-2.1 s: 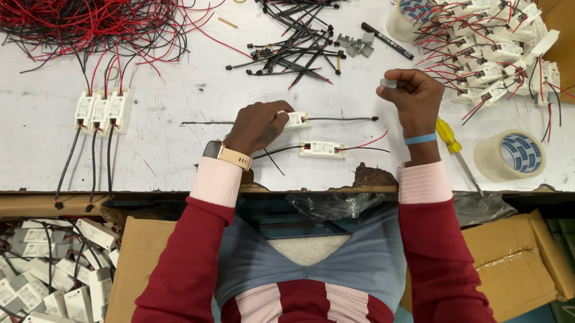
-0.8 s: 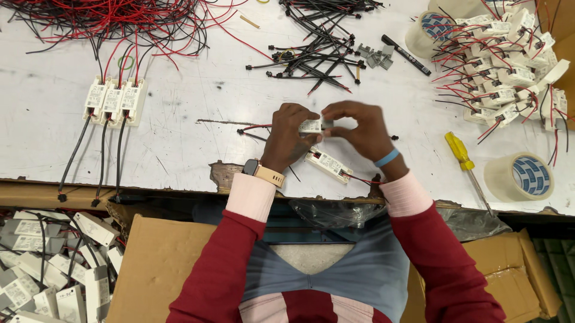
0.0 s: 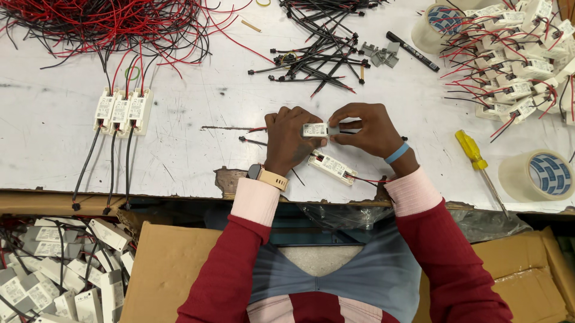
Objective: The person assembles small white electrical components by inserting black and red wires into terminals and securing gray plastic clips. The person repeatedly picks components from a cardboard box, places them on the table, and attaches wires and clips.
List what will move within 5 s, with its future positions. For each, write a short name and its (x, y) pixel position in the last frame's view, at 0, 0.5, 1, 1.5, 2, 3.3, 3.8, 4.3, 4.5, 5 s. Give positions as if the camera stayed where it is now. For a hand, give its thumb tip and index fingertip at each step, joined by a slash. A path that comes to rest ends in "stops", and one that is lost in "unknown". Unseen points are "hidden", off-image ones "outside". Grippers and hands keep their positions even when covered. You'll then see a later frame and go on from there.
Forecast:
white wired driver module: (313, 130) (312, 129) (315, 129) (314, 130) (331, 130) hidden (319, 123) stops
white wired driver module: (332, 167) (332, 167) (332, 167) (332, 167) (332, 167) (358, 177) (346, 155) (339, 147) stops
gray plastic clip: hidden hidden hidden hidden hidden hidden hidden (382, 63) (386, 75) (400, 115)
left hand: (327, 145)/(320, 127) (327, 145)/(320, 126) (328, 145)/(321, 127) (327, 143)/(321, 126) (331, 140)/(322, 125) (367, 155)/(370, 149) (347, 162)/(342, 146) (342, 155)/(333, 138) (341, 153)/(331, 135) (341, 161)/(334, 137)
right hand: (335, 139)/(332, 123) (346, 69)/(350, 50) (331, 42)/(333, 37) (330, 89)/(329, 85) (268, 191)/(280, 165) (360, 183)/(367, 170) (348, 165)/(353, 148) (377, 71)/(380, 54) (367, 71)/(376, 63) (393, 123)/(392, 104)

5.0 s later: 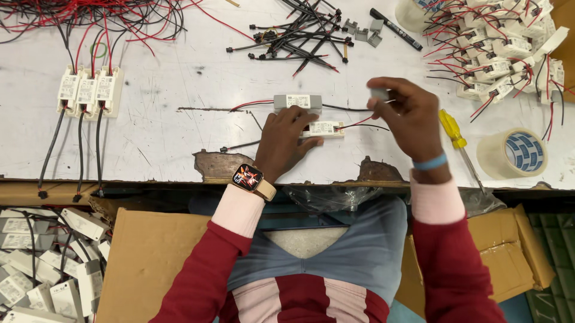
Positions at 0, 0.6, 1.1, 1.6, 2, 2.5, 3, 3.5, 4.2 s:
gray plastic clip: (380, 94) (350, 132) (361, 133) (381, 122) (334, 118) (334, 132) (338, 125) (333, 131) (333, 131)
left hand: (322, 144)/(315, 119) (318, 143)/(328, 126) (313, 138)/(317, 115) (317, 143)/(322, 119) (317, 146)/(321, 123) (317, 146)/(321, 123) (318, 145)/(321, 123) (318, 144)/(325, 122) (320, 148)/(317, 120)
right hand: (373, 102)/(372, 83) (348, 129)/(352, 119) (372, 132)/(382, 125) (385, 117)/(378, 111) (330, 129)/(327, 108) (330, 139)/(329, 122) (333, 140)/(338, 116) (331, 148)/(334, 124) (390, 61)/(397, 56)

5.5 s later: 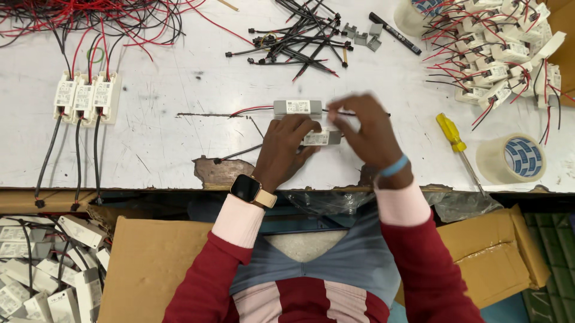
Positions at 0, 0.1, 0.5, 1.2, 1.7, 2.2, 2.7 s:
white wired driver module: (315, 137) (316, 138) (340, 131) (327, 143) (318, 139) stops
gray plastic clip: (334, 137) (334, 137) (349, 152) hidden hidden hidden hidden
gray plastic clip: hidden hidden hidden (383, 64) (352, 124) (335, 138) (336, 138)
left hand: (317, 151)/(316, 129) (318, 149)/(316, 128) (327, 154)/(317, 133) (324, 138)/(324, 134) (327, 151)/(326, 129) (330, 153)/(326, 129) (331, 153)/(329, 127)
right hand: (332, 118)/(333, 108) (329, 141)/(332, 124) (333, 156)/(348, 142) (371, 66)/(376, 60) (346, 129)/(347, 117) (332, 150)/(337, 130) (333, 155)/(338, 132)

